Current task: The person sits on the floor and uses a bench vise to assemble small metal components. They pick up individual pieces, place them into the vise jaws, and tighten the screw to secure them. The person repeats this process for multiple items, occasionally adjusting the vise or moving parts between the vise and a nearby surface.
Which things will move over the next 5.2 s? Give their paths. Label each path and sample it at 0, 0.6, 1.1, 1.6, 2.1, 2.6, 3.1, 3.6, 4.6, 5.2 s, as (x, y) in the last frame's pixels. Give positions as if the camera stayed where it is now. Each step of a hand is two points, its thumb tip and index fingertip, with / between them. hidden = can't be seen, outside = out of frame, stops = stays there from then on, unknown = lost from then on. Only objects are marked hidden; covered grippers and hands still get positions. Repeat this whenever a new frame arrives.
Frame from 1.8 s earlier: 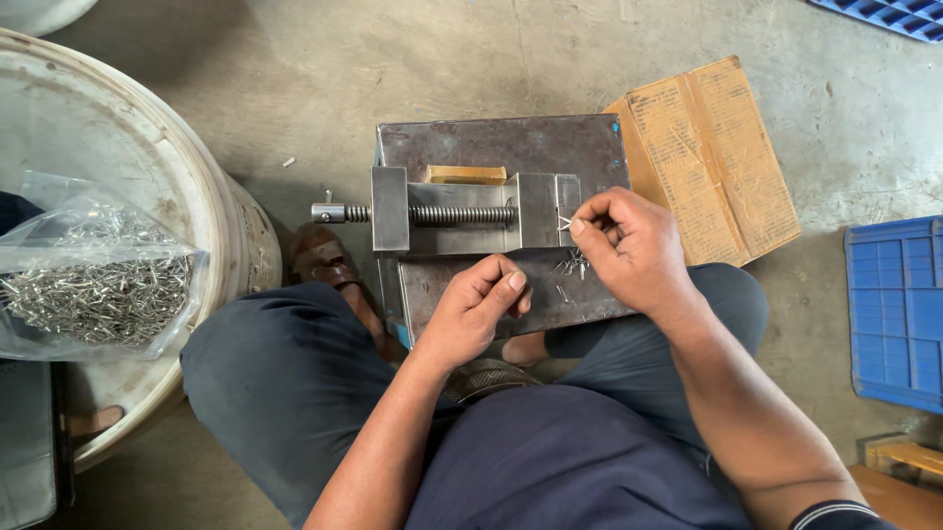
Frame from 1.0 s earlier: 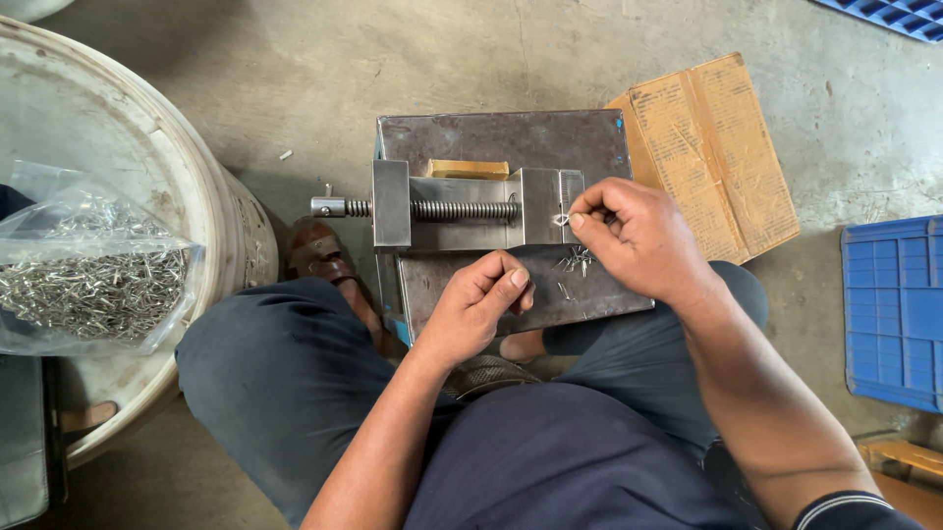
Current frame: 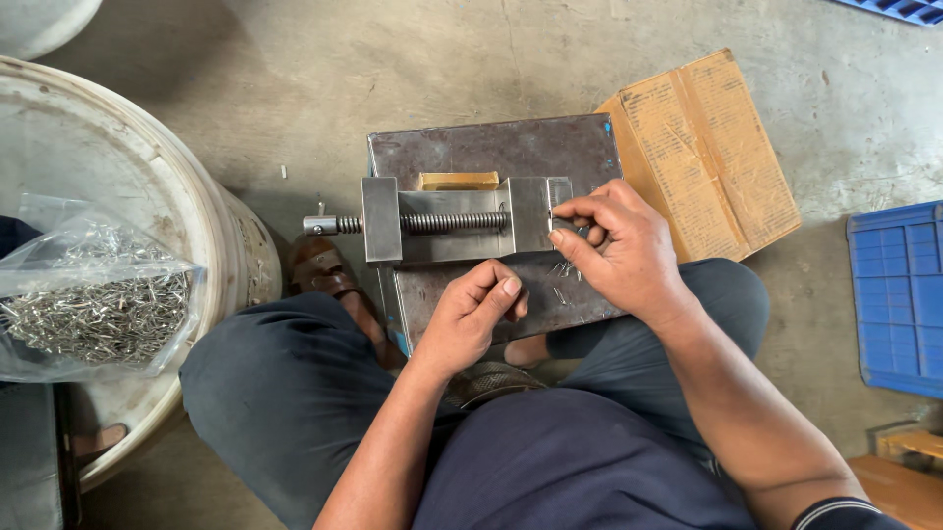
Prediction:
small metal pin: (560, 296) (560, 296) (560, 296) (560, 296) (558, 294) (544, 292) (552, 227) hidden hidden hidden
small metal pin: hidden hidden hidden hidden hidden hidden (562, 298) (562, 298) (549, 299) (553, 228)
left hand: (514, 282)/(517, 301) (514, 282)/(516, 300) (514, 281)/(517, 298) (511, 282)/(512, 293) (539, 302)/(537, 275) (539, 300)/(530, 302) (536, 302)/(531, 288) (522, 285)/(520, 276) (536, 305)/(530, 302) (534, 303)/(527, 285)
right hand: (556, 237)/(561, 213) (554, 236)/(560, 225) (570, 243)/(571, 232) (575, 307)/(573, 295) (569, 298)/(572, 297) (553, 296)/(556, 290) (557, 229)/(561, 224) (588, 256)/(585, 245) (550, 300)/(552, 292) (556, 228)/(560, 221)

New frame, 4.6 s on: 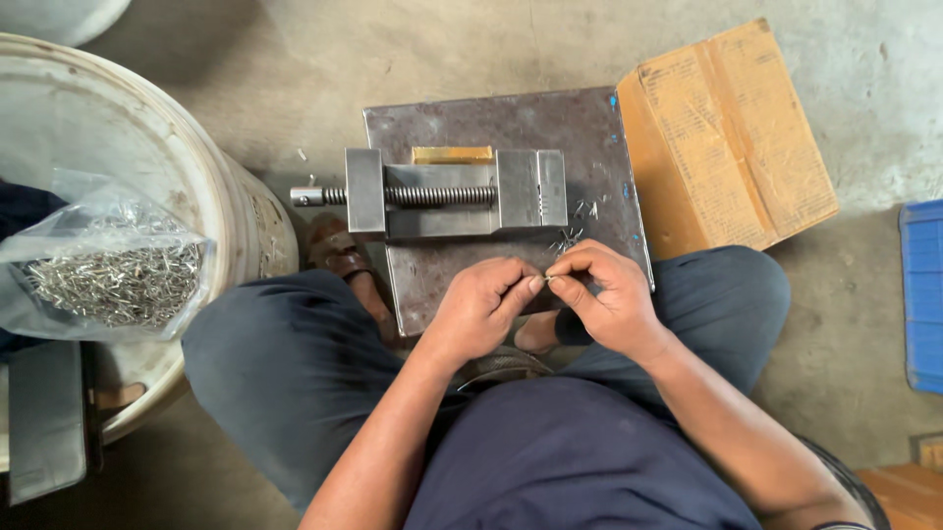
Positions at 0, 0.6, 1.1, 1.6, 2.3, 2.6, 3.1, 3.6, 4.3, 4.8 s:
small metal pin: (545, 277) (545, 203) hidden hidden hidden hidden hidden hidden hidden hidden
small metal pin: (577, 252) (577, 252) (577, 252) (577, 252) (577, 252) (578, 262) (591, 245) (603, 242) (582, 259) (569, 265)
left hand: (538, 284)/(534, 282) (536, 282)/(531, 264) (531, 276)/(527, 262) (532, 272)/(527, 260) (530, 277)/(526, 262) (533, 280)/(526, 265) (541, 278)/(535, 263) (547, 282)/(540, 266) (574, 278)/(569, 253) (566, 279)/(550, 281)
right hand: (555, 280)/(557, 272) (557, 205)/(562, 198) (589, 208)/(588, 195) (578, 255)/(579, 242) (594, 264)/(594, 252) (576, 270)/(579, 254) (580, 257)/(591, 256) (589, 258)/(593, 247) (591, 257)/(585, 260) (586, 262)/(576, 261)

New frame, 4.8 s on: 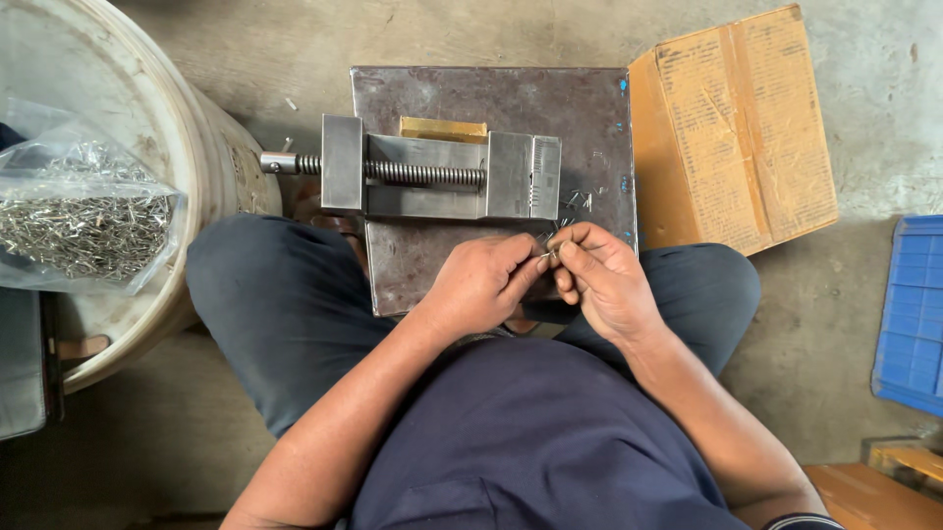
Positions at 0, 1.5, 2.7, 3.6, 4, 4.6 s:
small metal pin: (547, 255) (534, 197) hidden hidden hidden hidden
small metal pin: hidden (528, 245) (539, 206) hidden hidden hidden
left hand: (544, 266)/(528, 266) (519, 251)/(520, 265) (524, 252)/(524, 239) (516, 249)/(517, 246) (520, 255)/(521, 236) (525, 252)/(504, 241)
right hand: (568, 248)/(559, 246) (546, 200)/(550, 192) (553, 208)/(558, 201) (561, 241)/(566, 235) (546, 243)/(545, 235) (552, 252)/(549, 241)

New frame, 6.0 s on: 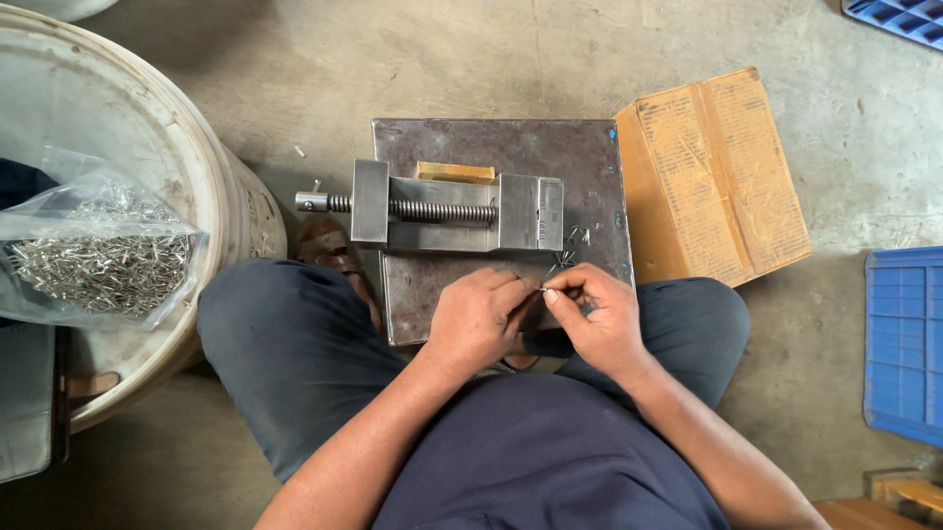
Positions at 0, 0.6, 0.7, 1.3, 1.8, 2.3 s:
small metal pin: (542, 289) (546, 217) (544, 220) (540, 220) hidden hidden
small metal pin: hidden hidden hidden hidden (563, 262) (540, 288)
left hand: (533, 302)/(533, 281) (537, 301)/(529, 279) (537, 300)/(527, 280) (536, 297)/(524, 283) (535, 293)/(526, 279) (542, 301)/(523, 298)
right hand: (551, 294)/(553, 288) (559, 219)/(561, 213) (556, 221)/(556, 214) (560, 224)/(557, 216) (566, 269)/(573, 259) (548, 283)/(551, 281)

